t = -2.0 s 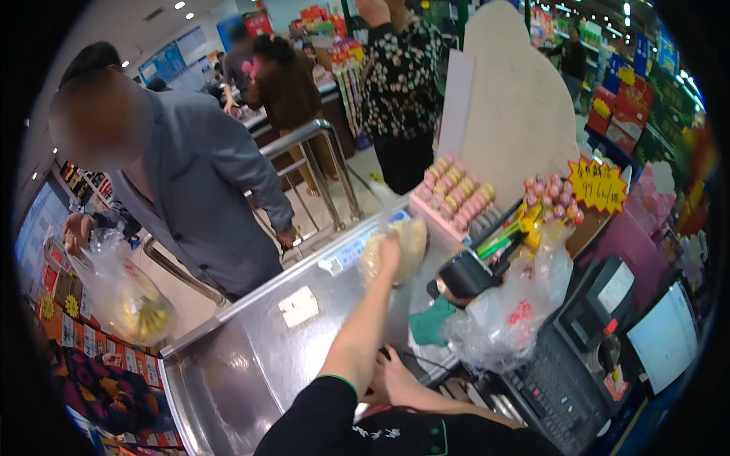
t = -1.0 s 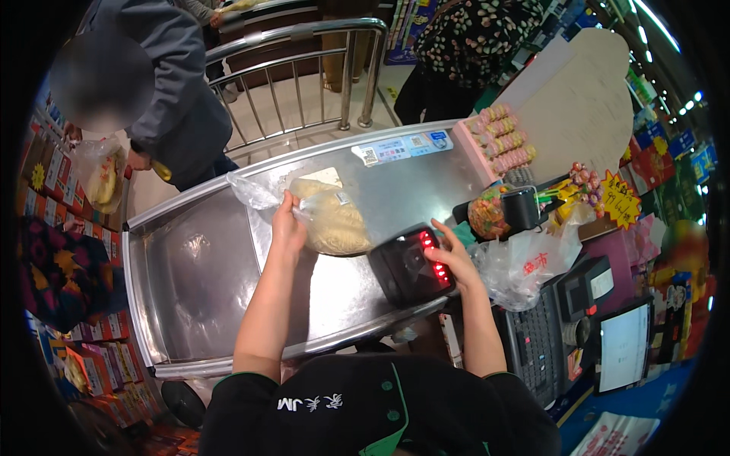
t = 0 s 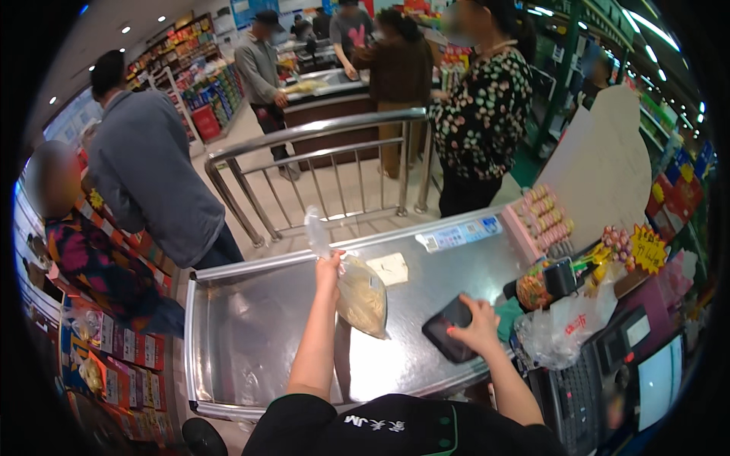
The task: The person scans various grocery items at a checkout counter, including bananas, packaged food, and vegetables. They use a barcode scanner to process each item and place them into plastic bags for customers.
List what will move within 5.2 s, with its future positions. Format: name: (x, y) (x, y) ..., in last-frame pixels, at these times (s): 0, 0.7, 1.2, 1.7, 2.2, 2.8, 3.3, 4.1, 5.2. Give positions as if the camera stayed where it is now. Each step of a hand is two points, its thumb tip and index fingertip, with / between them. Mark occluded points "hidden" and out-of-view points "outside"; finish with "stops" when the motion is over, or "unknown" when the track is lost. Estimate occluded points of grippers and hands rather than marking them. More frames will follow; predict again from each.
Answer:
clear plastic bag of noodles: (360, 294) (342, 299) stops
black barcode scanner: (452, 331) (446, 341) (449, 344) (447, 343) (445, 344) (450, 339) (444, 349) (440, 341) (446, 343)
left hand: (335, 253)/(340, 252) (318, 360)/(308, 341) (324, 360)/(314, 342) (249, 348)/(220, 343) (329, 387)/(329, 360) (331, 376)/(327, 350) (328, 372)/(324, 351) (284, 350)/(282, 352) (291, 356)/(289, 360)
right hand: (451, 333)/(463, 299) (412, 329)/(425, 306) (428, 319)/(433, 318) (452, 307)/(456, 311) (430, 319)/(434, 315) (436, 309)/(451, 307) (430, 315)/(439, 321) (432, 311)/(435, 313) (461, 310)/(463, 312)

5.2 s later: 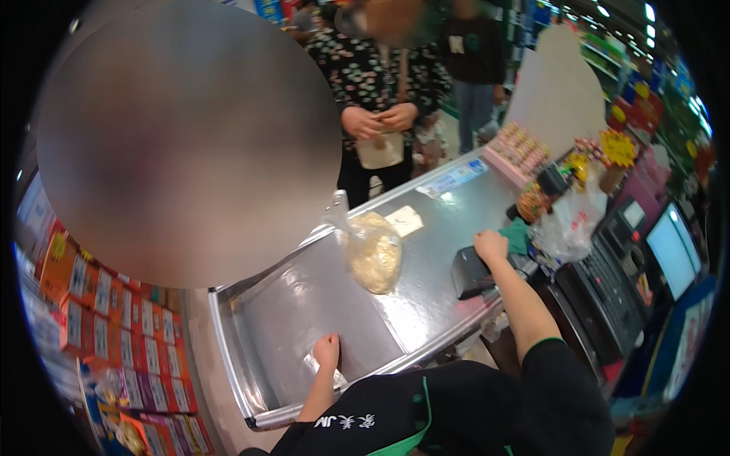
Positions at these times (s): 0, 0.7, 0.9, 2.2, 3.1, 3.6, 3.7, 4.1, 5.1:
black barcode scanner: (474, 271) (474, 272) (474, 273) (473, 271) (466, 268) (466, 267) (464, 266) (459, 265) (472, 271)
left hand: (333, 335)/(332, 341) (331, 335)/(331, 343) (331, 334)/(330, 342) (363, 337)/(346, 312) (348, 329)/(336, 307) (337, 319)/(322, 301) (326, 314)/(314, 299) (315, 330)/(298, 315) (330, 337)/(313, 322)
right hand: (478, 236)/(479, 240) (474, 236)/(479, 241) (473, 236)/(478, 242) (477, 234)/(479, 238) (465, 238)/(466, 242) (468, 235)/(468, 238) (467, 236)/(466, 239) (459, 236)/(459, 239) (475, 235)/(477, 240)

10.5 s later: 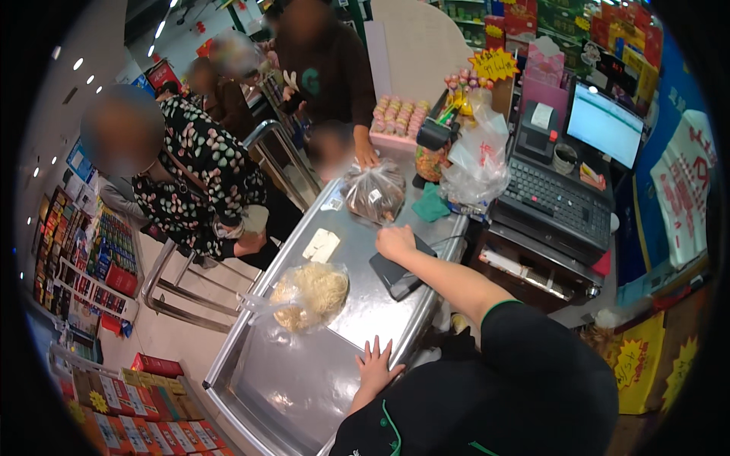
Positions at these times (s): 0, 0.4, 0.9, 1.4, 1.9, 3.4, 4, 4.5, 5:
left hand: (404, 367)/(390, 342) (400, 362)/(377, 345) (349, 371)/(351, 375) (334, 400)/(336, 403) (328, 414)/(332, 418) (321, 419)/(320, 417) (325, 416)/(327, 415) (333, 413)/(336, 413) (350, 408)/(350, 409)
right hand: (381, 242)/(385, 244) (364, 257)/(372, 256) (364, 255)/(367, 255) (375, 230)/(371, 229) (384, 226)/(381, 229) (378, 235)/(377, 238) (383, 229)/(381, 227) (384, 228)/(386, 227) (385, 230)/(390, 230)

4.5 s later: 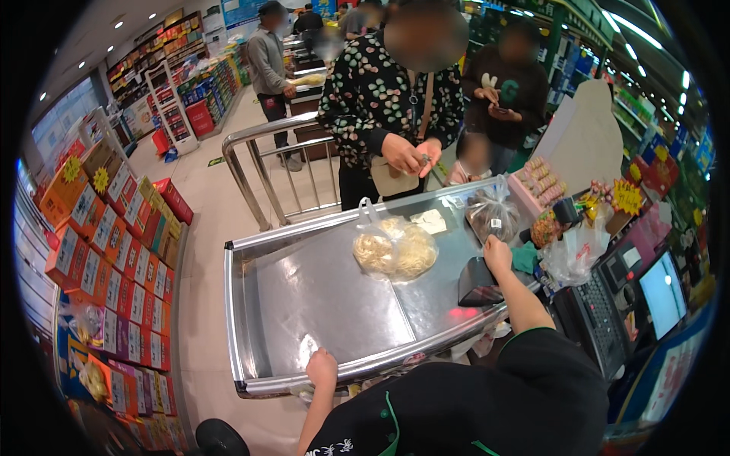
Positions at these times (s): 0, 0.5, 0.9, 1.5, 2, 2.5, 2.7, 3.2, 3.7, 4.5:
left hand: (325, 354)/(325, 356) (344, 361)/(342, 362) (363, 375)/(352, 365) (355, 375)/(344, 356) (329, 350)/(325, 358) (318, 349)/(315, 358) (317, 349)/(315, 358) (314, 351)/(312, 360) (330, 352)/(327, 360) (390, 292)/(404, 294)
right hand: (489, 245)/(491, 246) (488, 247)/(491, 250) (487, 249)/(489, 251) (484, 244)/(485, 243) (524, 220)/(534, 208) (427, 292)/(439, 283) (427, 287)/(437, 280) (424, 286)/(432, 277) (428, 283)/(434, 279) (378, 318)/(380, 312)

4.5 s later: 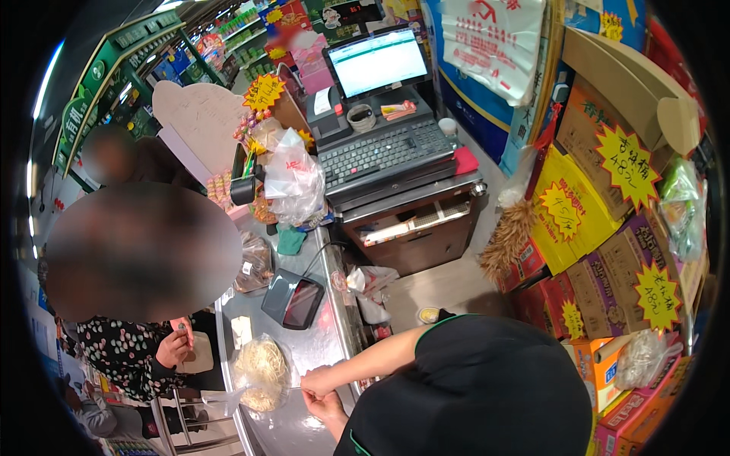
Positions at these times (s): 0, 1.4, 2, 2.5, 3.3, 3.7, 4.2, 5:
small bunch of silver coins: hidden (282, 383) (307, 387) (327, 389) (285, 376) (306, 371) (333, 363) (335, 416)
left hand: (299, 390)/(303, 376) (262, 385)/(260, 370) (304, 370)/(304, 364) (317, 393)/(319, 388) (270, 383)/(265, 364) (313, 358)/(308, 349) (315, 359)/(314, 350) (320, 420)/(312, 411)
right hand: (324, 404)/(319, 400) (377, 195)/(345, 183) (279, 353)/(270, 347) (291, 344)/(286, 338) (260, 306)/(254, 298) (273, 295)/(275, 294) (268, 303)/(266, 298) (272, 286)/(270, 282)

